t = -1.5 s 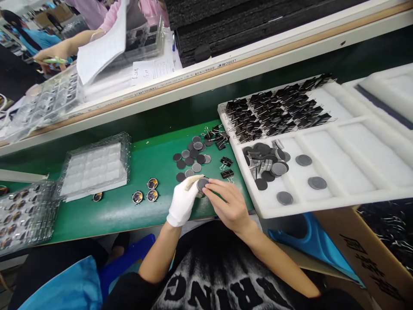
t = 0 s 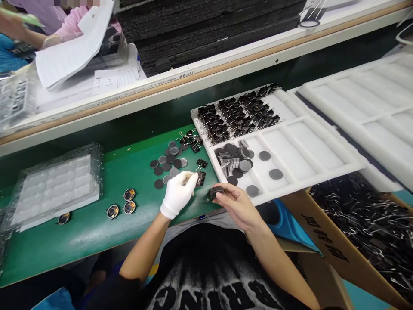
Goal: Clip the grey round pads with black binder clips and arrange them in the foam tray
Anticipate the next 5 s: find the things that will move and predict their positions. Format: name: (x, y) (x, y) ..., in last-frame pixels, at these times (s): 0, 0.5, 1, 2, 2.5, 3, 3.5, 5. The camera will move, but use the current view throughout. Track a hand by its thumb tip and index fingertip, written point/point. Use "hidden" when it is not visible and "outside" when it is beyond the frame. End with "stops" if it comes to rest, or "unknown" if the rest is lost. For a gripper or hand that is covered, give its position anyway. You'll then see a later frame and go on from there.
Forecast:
grey round pad: (216, 192) (198, 207) (196, 192) (181, 196) (180, 196) (195, 197) (212, 189) (172, 205)
round watch case: (215, 195) (197, 212) (195, 195) (181, 198) (180, 199) (193, 196) (211, 192) (173, 208)
black binder clip: (201, 178) (191, 199) (179, 197) (172, 194) (173, 195) (193, 192) (223, 187) (180, 204)
black binder clip: (201, 164) (201, 164) (201, 164) (201, 164) (201, 164) (201, 164) (194, 175) (166, 207)
left hand: (197, 174)/(196, 180) (189, 206)/(173, 212) (180, 198)/(170, 213) (160, 167)/(153, 163) (160, 167)/(152, 162) (200, 182)/(200, 185) (191, 174)/(193, 175) (152, 180)/(153, 179)
right hand: (216, 193)/(213, 188) (192, 213)/(190, 206) (192, 193)/(191, 185) (178, 202)/(178, 189) (175, 200)/(176, 189) (194, 202)/(197, 176) (217, 194)/(221, 179) (180, 206)/(175, 199)

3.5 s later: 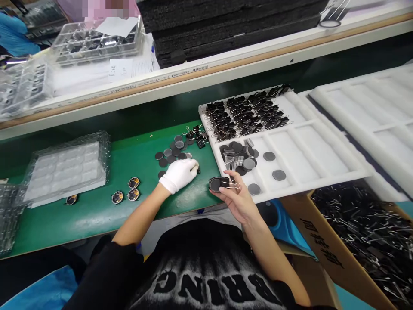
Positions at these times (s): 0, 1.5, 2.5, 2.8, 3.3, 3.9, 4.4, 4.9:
grey round pad: (215, 183) (174, 196) (202, 184) (274, 123) (281, 104) (287, 87) hidden hidden
grey round pad: (269, 156) (269, 156) (269, 156) (269, 156) (269, 156) (269, 156) (271, 163) (205, 178)
round watch case: (214, 186) (175, 199) (202, 187) (273, 126) (280, 106) (287, 88) hidden hidden
round watch case: (133, 195) (133, 195) (133, 195) (133, 195) (133, 195) (133, 195) (134, 198) (164, 191)
black binder clip: (225, 182) (181, 196) (210, 185) (285, 122) (290, 102) (294, 85) hidden hidden
black binder clip: (197, 170) (168, 198) (195, 181) (264, 125) (273, 107) (280, 91) hidden hidden
left hand: (195, 168)/(197, 169) (157, 171)/(157, 170) (186, 168)/(185, 181) (196, 191)/(197, 181) unknown
right hand: (220, 188)/(224, 175) (182, 198)/(177, 191) (201, 190)/(198, 178) (276, 125)/(273, 121) unknown

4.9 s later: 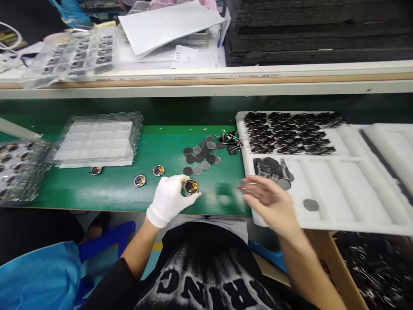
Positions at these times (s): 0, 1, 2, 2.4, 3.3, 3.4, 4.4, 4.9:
grey round pad: (246, 186) (234, 192) (233, 195) (244, 186) (235, 182) (250, 179) (235, 193) (245, 193)
round watch case: (191, 186) (231, 195) (231, 197) (242, 188) (233, 184) (248, 181) (232, 196) (243, 196)
black binder clip: hidden hidden (221, 185) (223, 183) (228, 188) (245, 186) (245, 195) (257, 194)
black binder clip: hidden (237, 149) (237, 149) (237, 149) (237, 149) (237, 149) (228, 182) (226, 192)
left hand: (196, 191)/(188, 180) (225, 145)/(218, 145) (212, 198)/(200, 193) (218, 193)/(203, 191) (222, 197)/(212, 205) (227, 176)/(215, 181) (212, 187)/(200, 188) (218, 197)/(200, 197)
right hand: (244, 196)/(247, 180) (236, 190)/(233, 186) (234, 198)/(228, 188) (247, 184)/(242, 179) (240, 178)/(237, 176) (253, 174)/(248, 173) (233, 196)/(233, 190) (242, 196)/(239, 191)

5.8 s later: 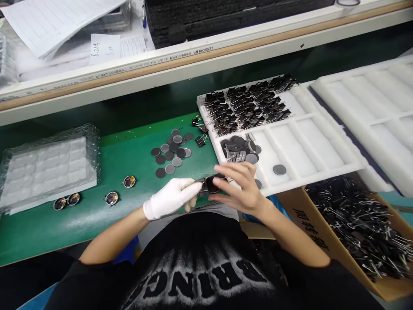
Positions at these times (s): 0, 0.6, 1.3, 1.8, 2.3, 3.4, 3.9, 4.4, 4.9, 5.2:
grey round pad: (216, 183) (217, 184) (218, 185) (310, 79) (295, 85) hidden hidden hidden hidden hidden
grey round pad: (279, 170) (279, 170) (279, 170) (279, 170) (279, 170) (279, 170) (269, 158) (180, 179) (158, 176) (155, 182)
round watch case: (216, 185) (217, 186) (218, 186) (309, 82) (295, 87) hidden hidden hidden hidden hidden
round watch case: (130, 181) (130, 181) (130, 181) (130, 181) (130, 181) (130, 181) (137, 179) (153, 170) (155, 180) (154, 184)
black binder clip: (225, 182) (227, 183) (228, 186) (320, 77) (302, 84) hidden hidden hidden hidden hidden
black binder clip: (210, 183) (209, 185) (209, 185) (296, 84) (286, 89) hidden hidden hidden hidden hidden
left hand: (203, 184)/(194, 201) (213, 190)/(209, 188) (218, 187)/(214, 191) (188, 199)/(187, 189) (185, 199)/(191, 189) (163, 193)/(156, 184) (138, 185)/(132, 178) (157, 174)/(154, 166) (159, 185)/(153, 167) (163, 185)/(148, 170)
right hand: (214, 196)/(212, 185) (220, 189)/(218, 185) (221, 192)/(218, 186) (309, 86)/(307, 78) (288, 89)/(289, 87) (281, 173)/(275, 164) (262, 162)/(261, 157) (181, 177)/(178, 171) (160, 175)/(159, 172) (156, 180)/(155, 174)

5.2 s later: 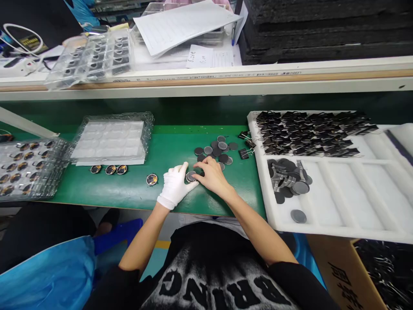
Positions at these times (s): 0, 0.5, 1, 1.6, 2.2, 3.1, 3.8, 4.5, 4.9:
grey round pad: (192, 176) (193, 180) (244, 187) (271, 185) (253, 199) (242, 176) (267, 183) (254, 203) (241, 211)
round watch case: (190, 177) (192, 182) (241, 189) (267, 186) (251, 201) (241, 179) (265, 185) (252, 206) (241, 214)
black binder clip: (244, 154) (244, 154) (244, 154) (254, 158) (243, 184) (231, 181) (261, 192) (262, 206) (253, 211)
black binder clip: hidden hidden hidden hidden (260, 140) (260, 140) (256, 139) (252, 192) (235, 204)
left hand: (195, 181)/(186, 164) (196, 184)/(190, 167) (246, 168)/(239, 177) (261, 150)/(247, 157) (236, 192)/(219, 187) (226, 188)/(214, 195) (247, 141)/(245, 136) (226, 197)/(218, 195) (227, 215)/(209, 211)
right hand: (193, 175)/(193, 168) (194, 182)/(191, 177) (243, 189)/(242, 176) (271, 184)/(267, 177) (252, 204)/(247, 195) (247, 174)/(243, 177) (271, 178)/(265, 180) (252, 206)/(243, 197) (240, 213)/(231, 208)

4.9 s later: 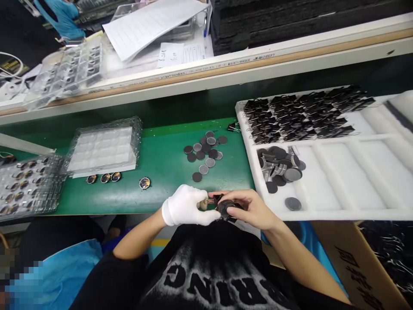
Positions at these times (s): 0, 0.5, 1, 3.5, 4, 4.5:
grey round pad: (225, 207) (233, 202) (234, 209) hidden hidden hidden
round watch case: (225, 210) (231, 205) (234, 212) hidden hidden hidden
black binder clip: (238, 206) (245, 200) (247, 205) hidden hidden hidden
black binder clip: (217, 201) (222, 203) (230, 209) hidden hidden hidden
right hand: (225, 209)/(217, 204) (233, 209)/(226, 204) (237, 219)/(228, 214) outside outside outside

